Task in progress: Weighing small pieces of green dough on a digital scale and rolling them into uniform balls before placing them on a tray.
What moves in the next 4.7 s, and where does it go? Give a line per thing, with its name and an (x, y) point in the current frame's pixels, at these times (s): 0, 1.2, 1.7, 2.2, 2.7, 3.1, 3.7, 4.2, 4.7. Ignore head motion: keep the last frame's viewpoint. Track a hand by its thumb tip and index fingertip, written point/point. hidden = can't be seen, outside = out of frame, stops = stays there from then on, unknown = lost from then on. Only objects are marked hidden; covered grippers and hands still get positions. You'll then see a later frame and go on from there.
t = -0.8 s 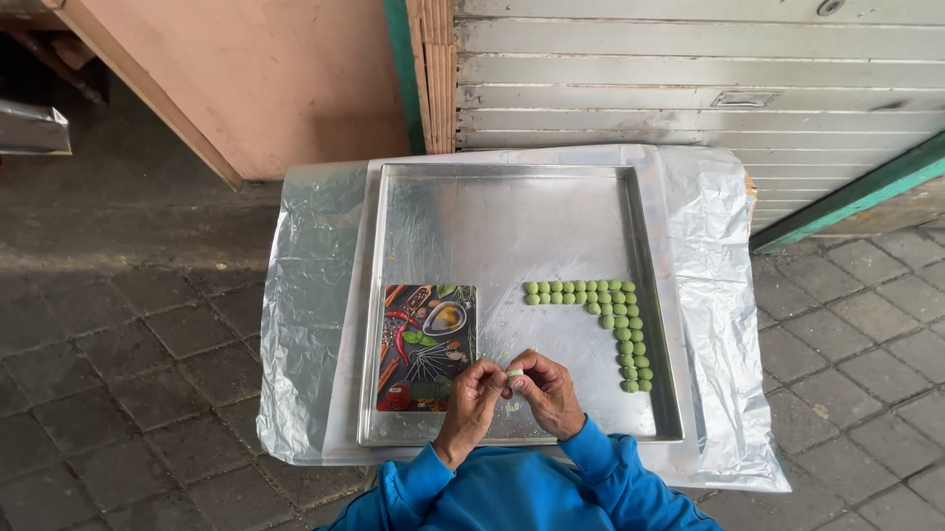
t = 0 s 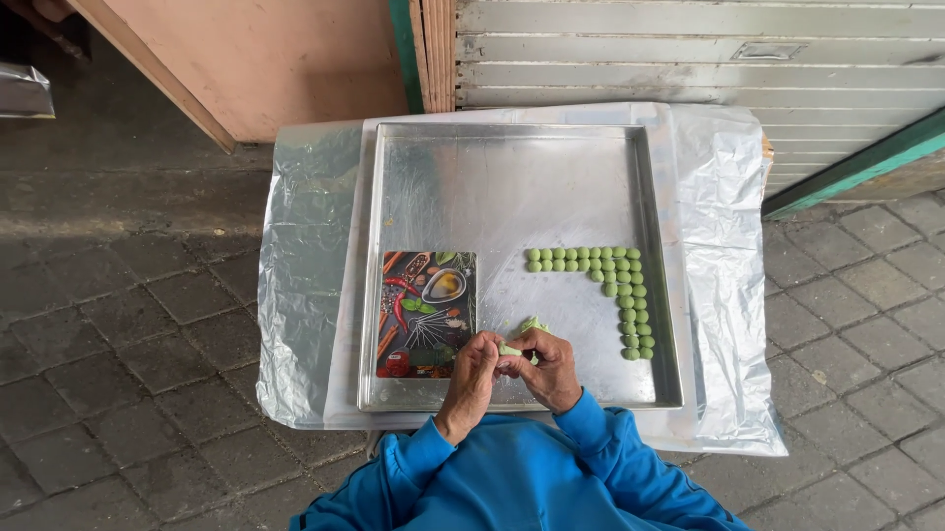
left hand: (493, 336)/(502, 360) (513, 338)/(512, 346) (498, 340)/(505, 366) (501, 334)/(505, 362) (511, 339)/(518, 342) (509, 328)/(516, 340) (520, 335)/(519, 333) (500, 329)/(506, 338) (492, 339)/(499, 350)
right hand: (495, 362)/(501, 348) (521, 341)/(515, 344) (513, 362)/(505, 351) (502, 352)/(501, 348) (523, 337)/(519, 364) (507, 343)/(510, 340) (517, 339)/(518, 331) (500, 346)/(504, 335) (504, 337)/(502, 341)

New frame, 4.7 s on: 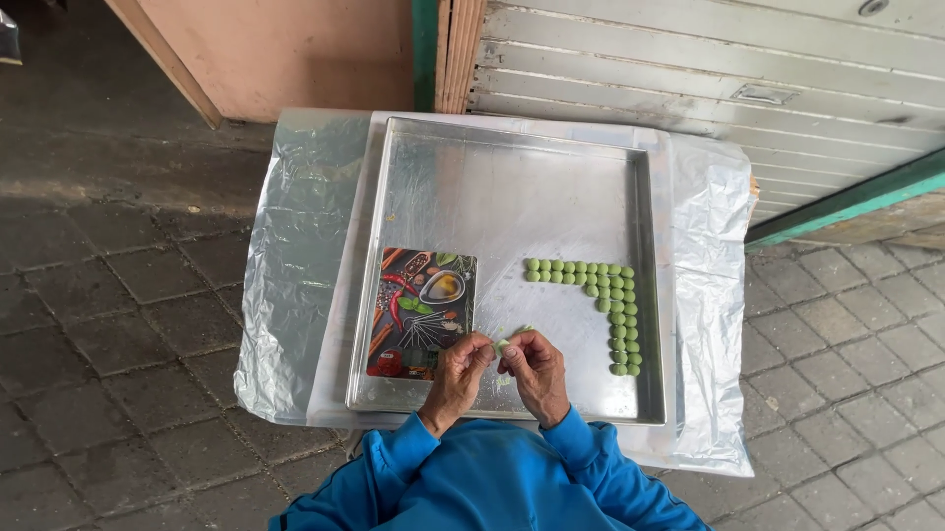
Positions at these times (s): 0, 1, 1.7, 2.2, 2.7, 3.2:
small piece of green dough: (502, 347) (511, 360) (512, 360) (522, 364) (502, 365) (498, 369)
left hand: (493, 346)/(499, 358) (506, 352)/(507, 352) (503, 351)/(499, 373) (513, 359)/(513, 381) (495, 356)/(496, 381) (491, 365)/(493, 383)
right hand: (505, 344)/(501, 348) (508, 352)/(502, 357) (504, 364)/(502, 349) (514, 376)/(518, 359) (507, 367)/(501, 359) (504, 377)/(502, 371)

